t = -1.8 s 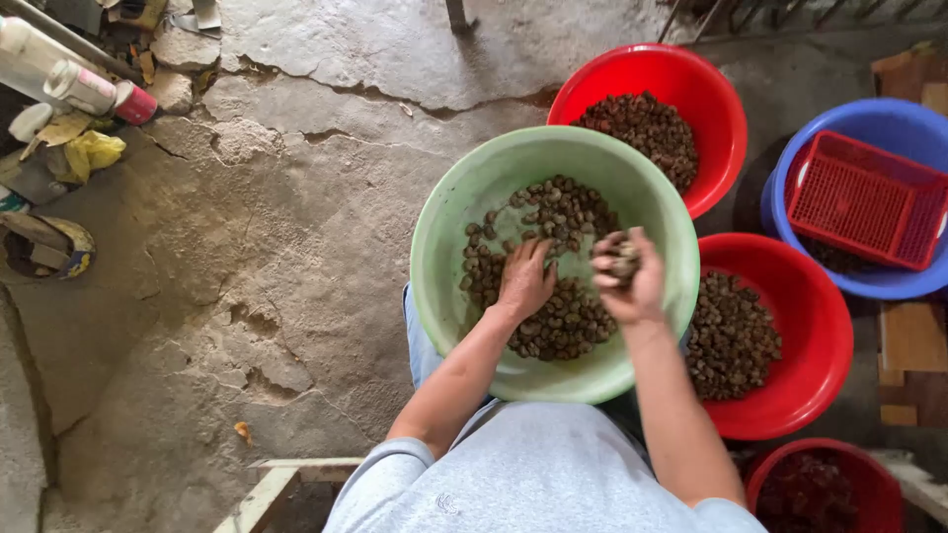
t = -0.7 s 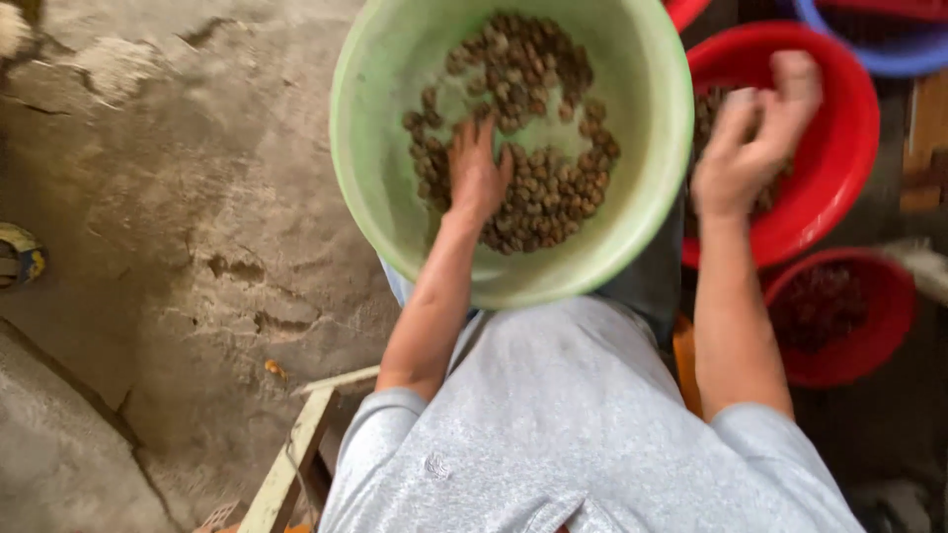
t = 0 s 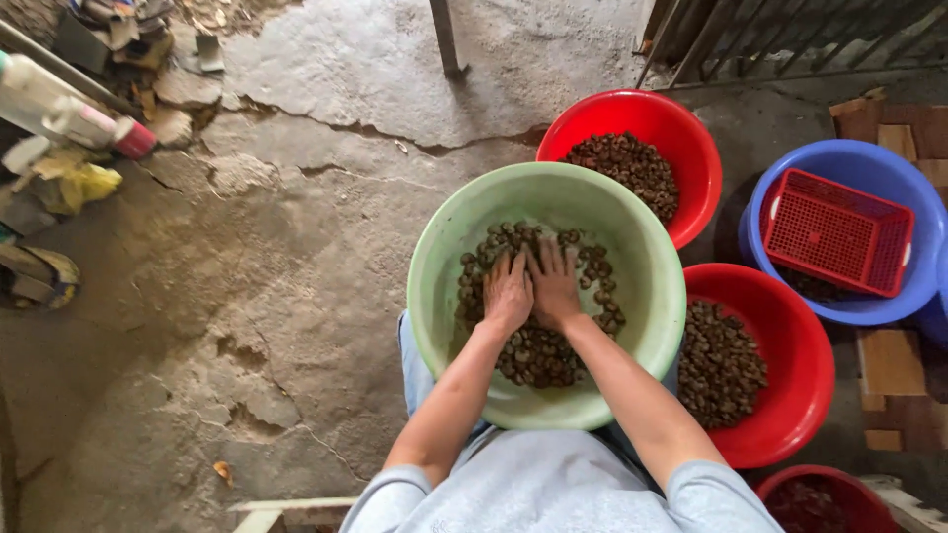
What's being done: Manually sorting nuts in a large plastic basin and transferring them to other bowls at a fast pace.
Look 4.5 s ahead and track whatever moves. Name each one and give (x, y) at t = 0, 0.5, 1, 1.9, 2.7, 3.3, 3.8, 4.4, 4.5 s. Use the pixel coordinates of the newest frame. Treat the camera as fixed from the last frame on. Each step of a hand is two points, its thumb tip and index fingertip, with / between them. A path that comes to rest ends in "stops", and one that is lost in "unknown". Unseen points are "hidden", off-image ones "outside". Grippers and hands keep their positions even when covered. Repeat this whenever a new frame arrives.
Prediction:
left hand: (526, 274)/(522, 253) (516, 288)/(523, 263) (524, 289)/(521, 261) (522, 275)/(516, 267) (513, 250)/(517, 267) (516, 258)/(511, 249) (516, 239)/(510, 216) (490, 237)/(486, 225) (493, 241)/(486, 220)
right hand: (523, 280)/(525, 247) (553, 283)/(550, 269) (558, 292)/(564, 274) (559, 268)/(562, 275) (532, 285)/(548, 271) (627, 240)/(618, 254) (572, 293)/(574, 287) (558, 309)/(567, 294) (558, 305)/(568, 290)

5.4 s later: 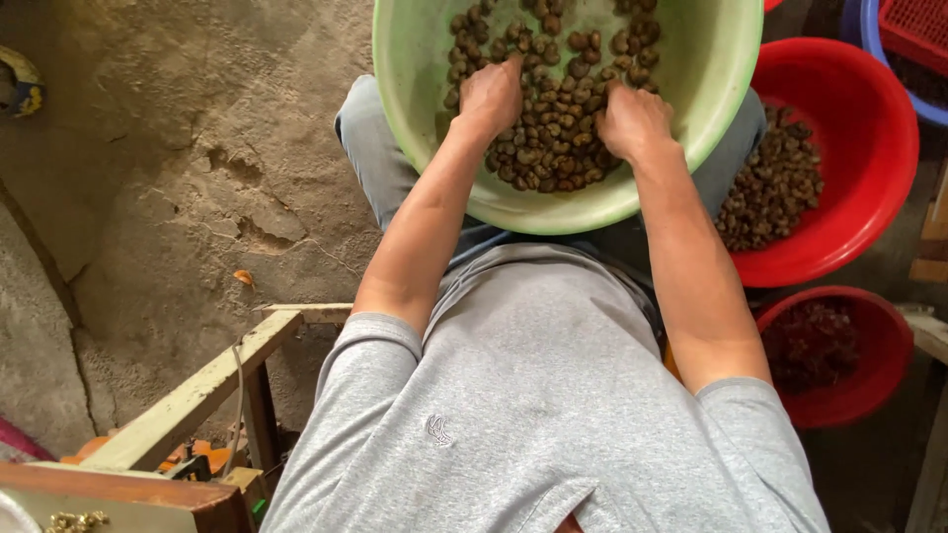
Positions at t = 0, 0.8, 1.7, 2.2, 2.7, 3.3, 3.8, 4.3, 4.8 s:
handful of brown cashew nuts: hidden hidden (615, 98) hidden hidden (615, 37) (608, 41) (602, 44) (598, 64)
left hand: (503, 88)/(507, 77) (529, 73)/(533, 73) (531, 50)/(551, 63) (511, 24)/(509, 15) (548, 48)/(527, 28) (558, 31)/outside (547, 58)/(556, 19) (550, 13)/(554, 28) (618, 46)/(618, 23)
right hand: (616, 117)/(620, 110) (570, 100)/(580, 71) (609, 64)/(609, 73) (599, 26)/(596, 31) (579, 48)/(591, 15) outside/(613, 8) (592, 7)/outside (584, 33)/(599, 27) (598, 30)/(592, 54)

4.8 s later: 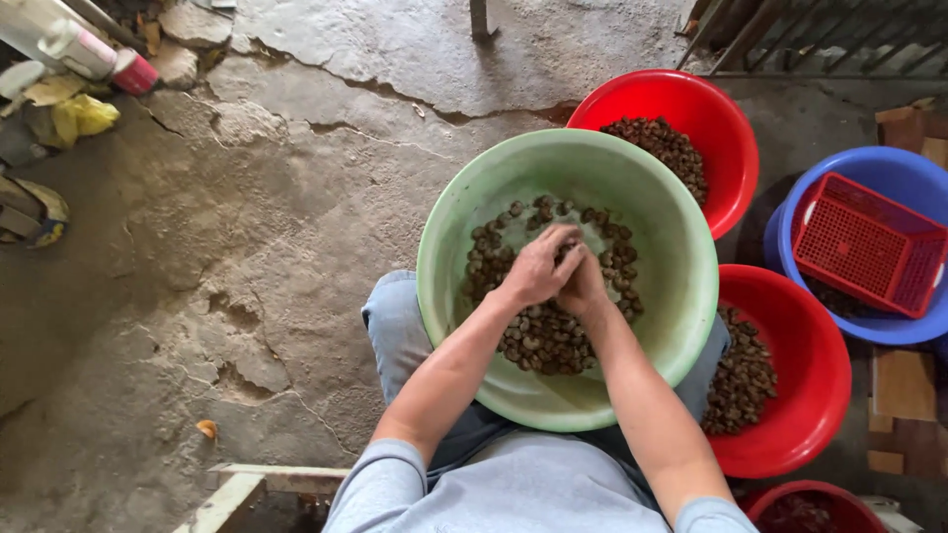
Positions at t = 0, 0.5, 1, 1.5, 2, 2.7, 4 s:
handful of brown cashew nuts: (566, 258) (710, 276) (705, 419) hidden hidden hidden hidden
left hand: (581, 250)/(581, 235) (561, 266)/(559, 244) (556, 275)/(571, 255) (553, 270)/(556, 252) (551, 256)/(553, 237) (546, 241)/(547, 245) (548, 234)/(539, 209)
right hand: (566, 233)/(561, 248) (736, 244)/(718, 250) (726, 409)/(717, 408) (762, 335)/(809, 326) (607, 247)/(621, 215) (607, 242)/(626, 210) (610, 195)/(613, 213)

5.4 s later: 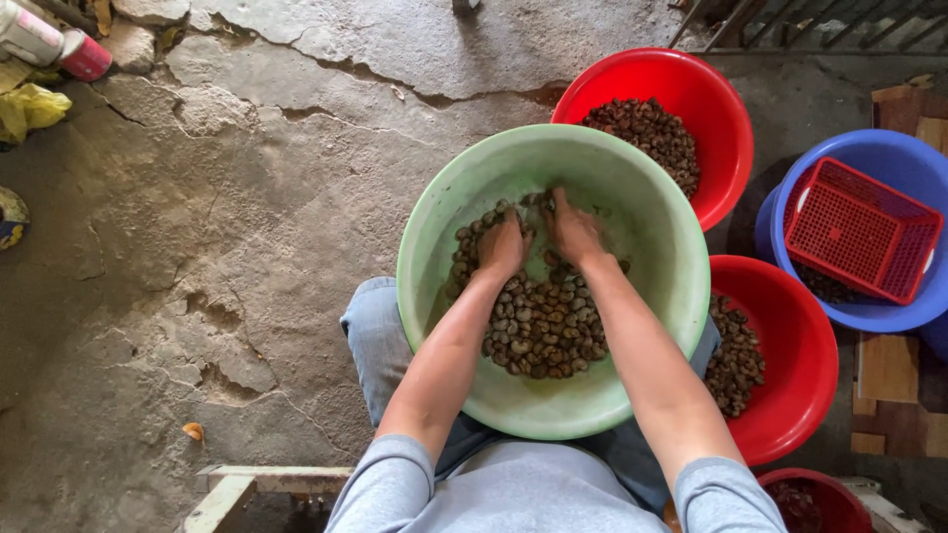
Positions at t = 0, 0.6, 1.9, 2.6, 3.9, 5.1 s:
handful of brown cashew nuts: (544, 210) (539, 238) hidden hidden hidden hidden
left hand: (525, 230)/(508, 213) (532, 210)/(538, 197) (475, 188)/(479, 206) (500, 212)/(496, 194) (485, 214)/(481, 217) (487, 182)/(505, 190)
right hand: (547, 213)/(555, 200) (547, 215)/(529, 229) (745, 335)/(737, 350) (570, 236)/(569, 223) (506, 258)/(521, 248) (506, 261)/(514, 255)

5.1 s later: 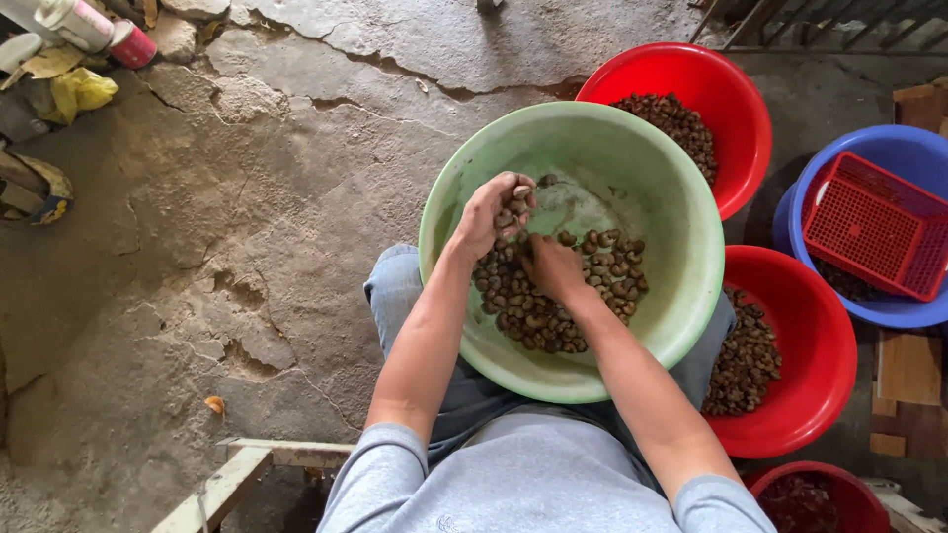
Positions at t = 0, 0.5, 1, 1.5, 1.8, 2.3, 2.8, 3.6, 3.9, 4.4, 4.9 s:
handful of brown cashew nuts: (512, 207) (506, 207) (506, 229) (509, 213) (499, 209) (503, 213) (507, 212) (514, 210) (513, 209) (543, 232) (586, 237)
left hand: (510, 176)/(528, 185) (517, 209)/(511, 211) (513, 250)/(521, 228) (509, 181)/(519, 195) (501, 176)/(509, 191) (519, 216)/(515, 221) (529, 268)/(516, 259) (529, 187)/(525, 187) (528, 183)/(523, 184) (557, 225)/(558, 210) (508, 185)/(515, 187)
right hand: (526, 257)/(535, 251) (532, 253)/(544, 242) (562, 234)/(567, 241) (520, 267)/(520, 254) (510, 272)/(511, 251) (539, 237)/(533, 231) (571, 218)/(566, 249) (525, 249)/(527, 232) (528, 250)/(527, 236) (555, 203)/(538, 214) (600, 209)/(579, 213)

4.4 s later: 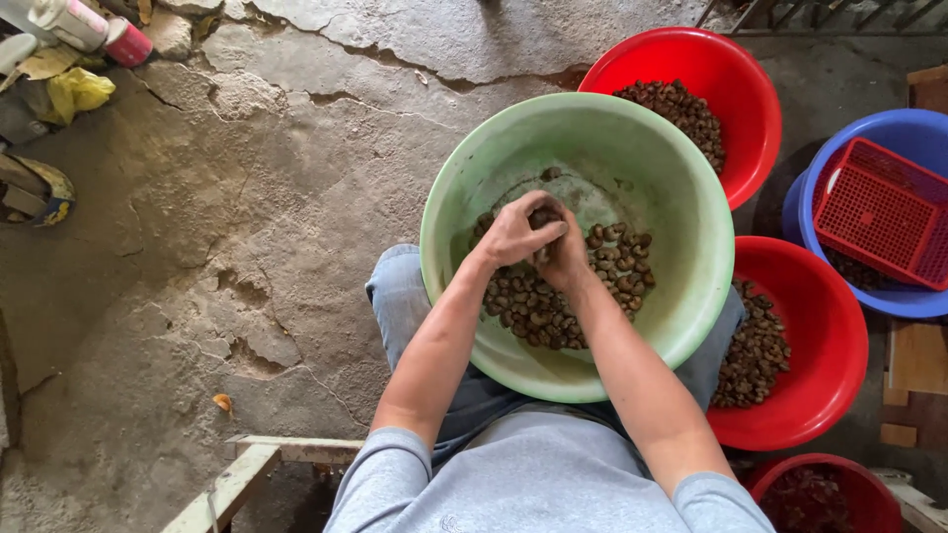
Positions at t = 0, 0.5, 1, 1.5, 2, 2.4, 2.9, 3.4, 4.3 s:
handful of brown cashew nuts: (544, 230) (588, 235) (806, 327) hidden hidden hidden hidden hidden hidden
handful of brown cashew nuts: hidden hidden hidden hidden hidden hidden (599, 207) (572, 230) (567, 251)
left hand: (559, 223)/(559, 207) (508, 181)/(515, 183) (501, 209)/(501, 199) (526, 187)/(519, 193) (529, 178)/(531, 195) (535, 195)/(539, 196) (549, 212)/(551, 220) (550, 249)/(542, 227) (550, 199)/(544, 211)
right hand: (556, 200)/(539, 211) (603, 207)/(581, 210) (844, 314)/(822, 299) (767, 325)/(776, 320) (582, 216)/(587, 186) (561, 203)/(552, 186) (614, 184)/(599, 186) (565, 235)/(581, 225) (558, 257)/(567, 250)

